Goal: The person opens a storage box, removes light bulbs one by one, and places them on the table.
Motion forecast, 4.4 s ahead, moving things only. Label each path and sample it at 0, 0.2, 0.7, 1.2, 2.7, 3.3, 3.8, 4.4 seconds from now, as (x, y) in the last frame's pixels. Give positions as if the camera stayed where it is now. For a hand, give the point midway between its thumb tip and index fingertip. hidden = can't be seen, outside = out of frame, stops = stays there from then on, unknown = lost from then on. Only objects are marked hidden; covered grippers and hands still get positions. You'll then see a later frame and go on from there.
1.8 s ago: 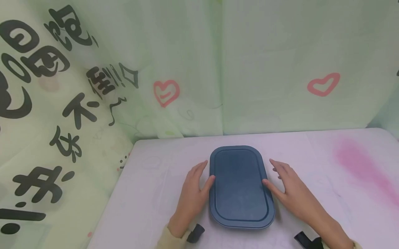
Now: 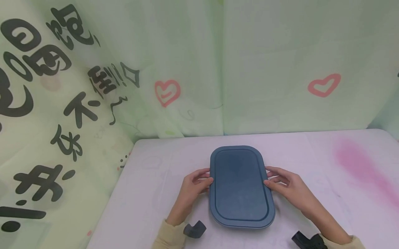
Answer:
blue storage box lid: (241, 185) (241, 185) (241, 185) (240, 184) (230, 183) (221, 183) (212, 184) (201, 186)
left hand: (217, 172) (217, 173) (217, 173) (216, 172) (207, 171) (199, 172) (192, 172) (182, 174)
right hand: (268, 172) (268, 172) (268, 172) (269, 171) (260, 171) (251, 173) (243, 174) (232, 176)

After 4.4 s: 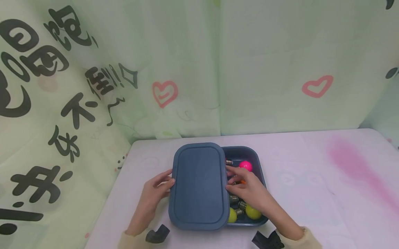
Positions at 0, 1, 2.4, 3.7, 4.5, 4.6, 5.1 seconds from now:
blue storage box lid: (199, 185) (182, 187) (165, 192) (163, 196) stops
left hand: (180, 174) (166, 176) (150, 182) (150, 187) (151, 188) (151, 187) (159, 183)
right hand: (230, 175) (213, 177) (194, 183) (190, 192) (188, 188) (188, 188) (194, 185)

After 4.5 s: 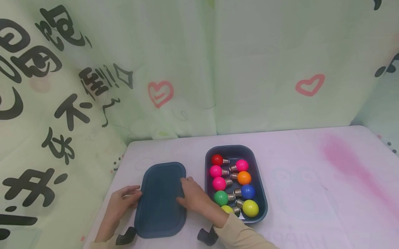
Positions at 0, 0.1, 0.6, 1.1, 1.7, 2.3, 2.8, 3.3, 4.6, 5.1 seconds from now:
left hand: (148, 188) (148, 187) (156, 183) (172, 179) (194, 179) (207, 180) (212, 181) stops
right hand: (185, 188) (185, 187) (191, 184) (202, 180) (219, 177) (227, 171) (227, 166) (226, 161) (223, 158) (224, 157)

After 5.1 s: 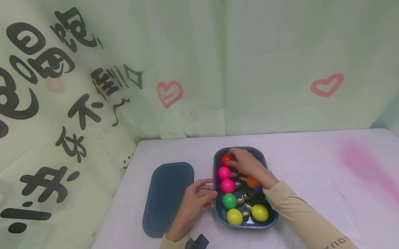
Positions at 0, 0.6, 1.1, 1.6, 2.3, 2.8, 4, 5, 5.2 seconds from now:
red light bulb: (228, 160) (233, 158) (243, 155) (255, 151) (271, 151) (276, 154) (277, 159) stops
right hand: (232, 159) (237, 156) (246, 155) (258, 151) (273, 152) (278, 154) (280, 158) (270, 155) (263, 154)

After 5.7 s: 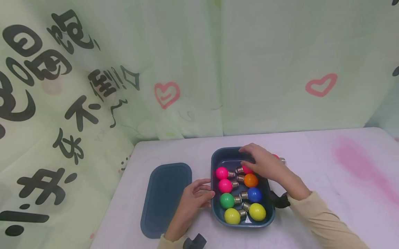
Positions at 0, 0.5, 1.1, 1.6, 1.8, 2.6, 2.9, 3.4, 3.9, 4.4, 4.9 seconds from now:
pink light bulb: (223, 174) (223, 174) (223, 174) (222, 173) (223, 172) (225, 168) (232, 166) (245, 162) (259, 160) (270, 163) (277, 169)
right hand: (245, 158) (233, 164) (227, 168) (225, 170) (224, 170) (227, 168) (234, 166) (247, 163) (261, 162) (272, 165) (277, 170)

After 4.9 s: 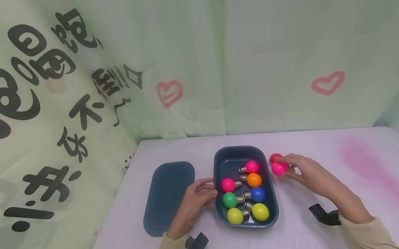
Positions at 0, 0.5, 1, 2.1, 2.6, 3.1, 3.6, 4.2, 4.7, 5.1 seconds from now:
right hand: (281, 170) (283, 172) (283, 175) (281, 172) (270, 170) (259, 170) (248, 172) (237, 176) (232, 179) (230, 181)

